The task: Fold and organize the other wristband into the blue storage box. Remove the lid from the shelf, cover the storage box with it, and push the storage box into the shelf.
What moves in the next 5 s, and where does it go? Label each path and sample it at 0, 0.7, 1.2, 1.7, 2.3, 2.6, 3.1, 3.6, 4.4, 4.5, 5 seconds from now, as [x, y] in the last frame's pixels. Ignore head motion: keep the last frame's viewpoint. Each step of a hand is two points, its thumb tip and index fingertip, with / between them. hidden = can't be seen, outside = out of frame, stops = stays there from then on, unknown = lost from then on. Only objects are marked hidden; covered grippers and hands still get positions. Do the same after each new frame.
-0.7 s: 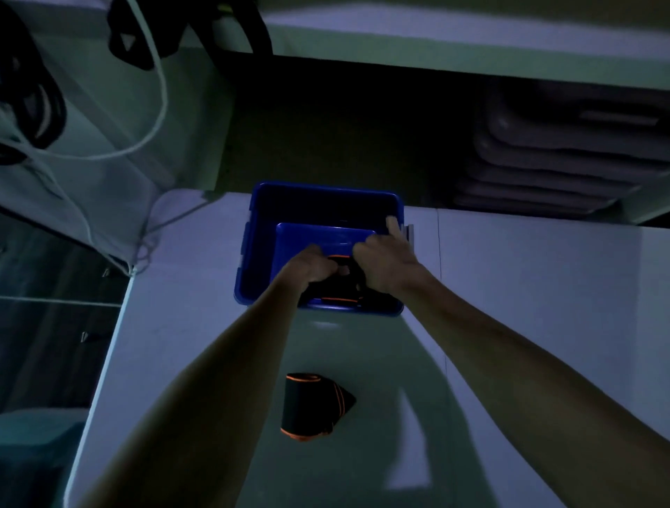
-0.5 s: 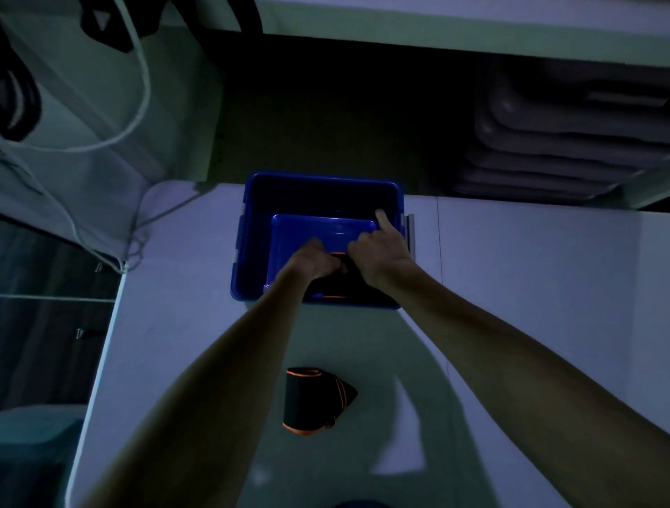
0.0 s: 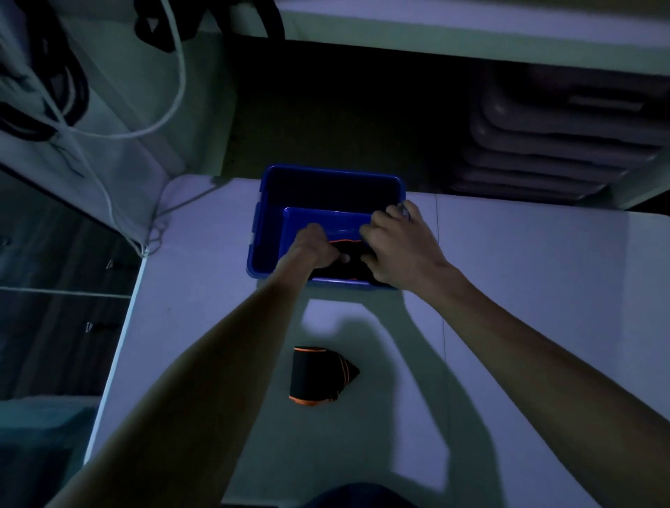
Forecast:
black wristband with orange trim: [349, 260] [345, 264] [345, 264] [345, 264] [337, 260] [337, 257] [435, 262] hidden hidden hidden hidden
black wristband with orange trim: [320, 376] [318, 379] [320, 332] [310, 227] [302, 261] [305, 260] [354, 255] hidden hidden hidden hidden
left hand: [347, 258]/[323, 242] [300, 378]/[289, 376] [318, 322]/[303, 324] [323, 236]/[298, 212] [311, 261]/[314, 243] [313, 264]/[310, 232] outside unknown
right hand: [370, 255]/[375, 242] [335, 385]/[342, 372] [337, 336]/[343, 315] [327, 240]/[320, 245] [335, 265]/[335, 249] [334, 259]/[338, 233] outside unknown

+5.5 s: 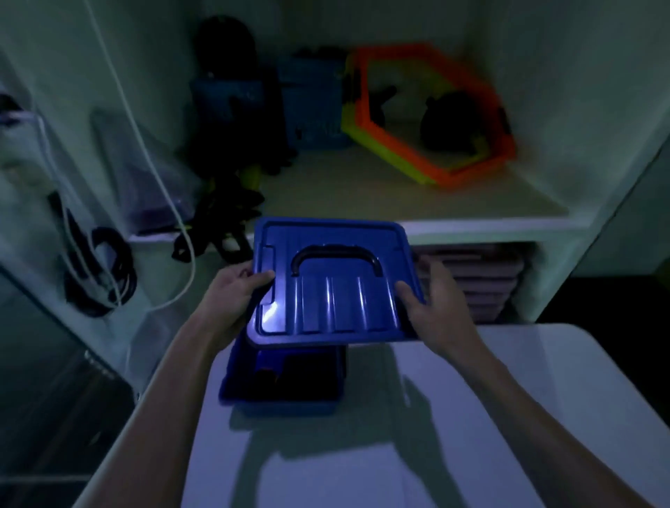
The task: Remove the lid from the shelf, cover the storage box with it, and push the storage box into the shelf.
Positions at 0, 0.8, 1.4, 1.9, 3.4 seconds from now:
blue storage box: [285, 372] [285, 372] [285, 372] [285, 372] [383, 339]
blue lid with black handle: [335, 281] [287, 360] [289, 361] [287, 358] [381, 327]
left hand: [272, 279]/[284, 273] [229, 353]/[232, 347] [234, 355]/[228, 359] [228, 348]/[228, 355] [331, 337]/[336, 335]
right hand: [399, 281]/[406, 265] [339, 357]/[340, 366] [340, 357]/[341, 368] [344, 348]/[338, 349] [435, 328]/[434, 330]

